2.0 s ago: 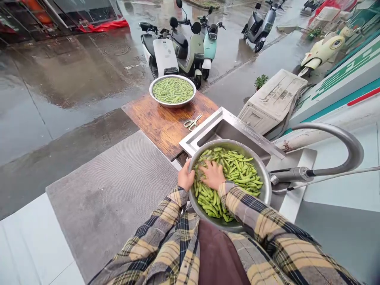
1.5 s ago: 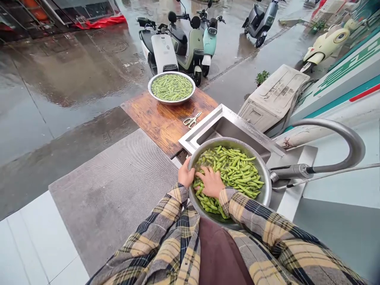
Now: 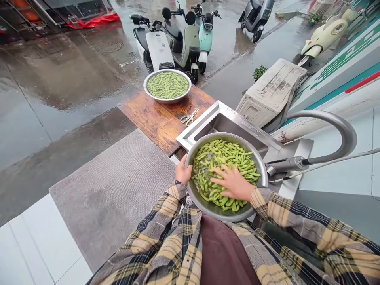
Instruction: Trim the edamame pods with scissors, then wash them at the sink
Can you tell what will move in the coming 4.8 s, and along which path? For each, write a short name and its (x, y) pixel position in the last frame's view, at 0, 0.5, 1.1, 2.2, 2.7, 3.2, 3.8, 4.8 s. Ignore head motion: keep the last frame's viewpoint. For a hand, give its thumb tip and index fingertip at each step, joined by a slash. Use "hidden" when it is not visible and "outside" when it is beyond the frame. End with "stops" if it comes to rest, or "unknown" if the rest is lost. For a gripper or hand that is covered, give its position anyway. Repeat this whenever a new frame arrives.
steel basin of edamame pods: (226, 176) (226, 175) (225, 174) (222, 171) (220, 170) (218, 170) (217, 169) (216, 172)
right hand: (219, 191)/(208, 178) (223, 181)/(212, 171) (229, 190)/(217, 181) (233, 156)/(235, 154) (238, 162)/(240, 155) (227, 159)/(230, 150) (234, 170)/(234, 154) (219, 148)/(218, 148)

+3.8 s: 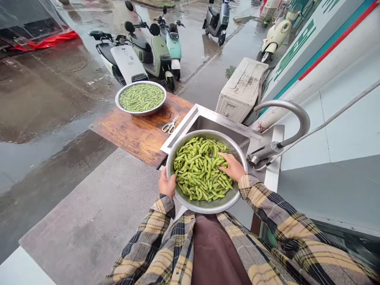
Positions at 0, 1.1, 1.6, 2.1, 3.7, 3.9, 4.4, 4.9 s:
right hand: (222, 168)/(219, 154) (204, 151)/(204, 151) (204, 162)/(207, 157) (200, 172)/(200, 158) (204, 170)/(200, 160) (201, 166)/(195, 155) (200, 189)/(189, 171) (200, 180)/(192, 165)

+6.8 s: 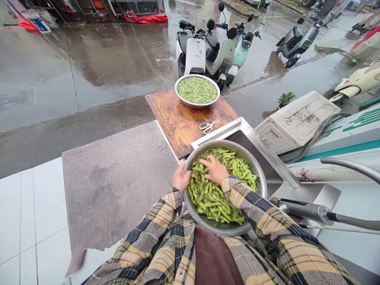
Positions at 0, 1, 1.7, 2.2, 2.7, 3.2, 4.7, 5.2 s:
right hand: (205, 178)/(202, 164) (199, 183)/(197, 170) (209, 175)/(203, 167) (207, 183)/(198, 173) (199, 189)/(196, 178) (210, 206)/(199, 194) (213, 187)/(203, 182) (239, 175)/(247, 164)

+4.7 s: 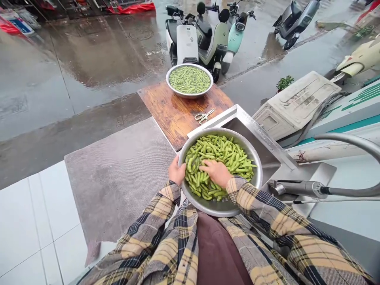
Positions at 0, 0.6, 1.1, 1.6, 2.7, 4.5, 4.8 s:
steel basin of edamame pods: (220, 172) (218, 169) (216, 169) (214, 171) (218, 167) (222, 164) (225, 164)
left hand: (186, 164)/(183, 154) (186, 162)/(183, 152) (185, 162)/(183, 153) (183, 162)/(181, 154) (184, 156)/(179, 154) (200, 150)/(195, 146) (202, 149)/(196, 145)
right hand: (208, 173)/(199, 169) (234, 160)/(241, 149) (221, 171)/(221, 154) (219, 158)/(226, 149) (253, 163)/(257, 150) unknown

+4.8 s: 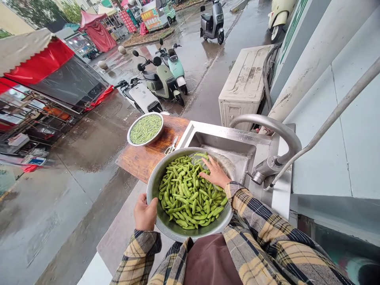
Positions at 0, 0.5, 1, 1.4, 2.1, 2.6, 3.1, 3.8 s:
steel basin of edamame pods: (190, 194) (192, 192) (194, 191) (197, 190) (202, 187) (207, 183) (211, 180) (216, 176)
left hand: (157, 198)/(153, 195) (158, 194)/(155, 191) (161, 190)/(158, 187) (165, 190)/(160, 185) (178, 183)/(170, 178) (187, 176)/(180, 170) (195, 170)/(187, 164) (204, 163)/(196, 158)
right hand: (201, 174)/(203, 158) (203, 174)/(205, 158) (205, 173)/(207, 158) (207, 171)/(208, 158) (212, 167)/(211, 157) (215, 165)/(213, 156) (217, 164)/(215, 156) (220, 162)/(217, 155)

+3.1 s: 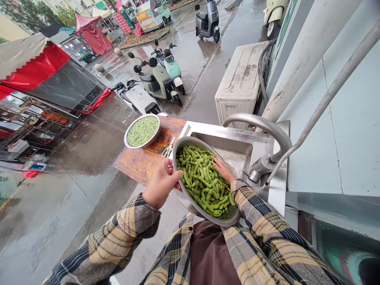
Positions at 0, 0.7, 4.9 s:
steel basin of edamame pods: (206, 180) (211, 177) (202, 155)
left hand: (187, 173)/(180, 166) (195, 165)/(188, 160) (180, 163)/(180, 158)
right hand: (213, 164)/(211, 156) (216, 162)/(213, 155) (236, 175)/(235, 169)

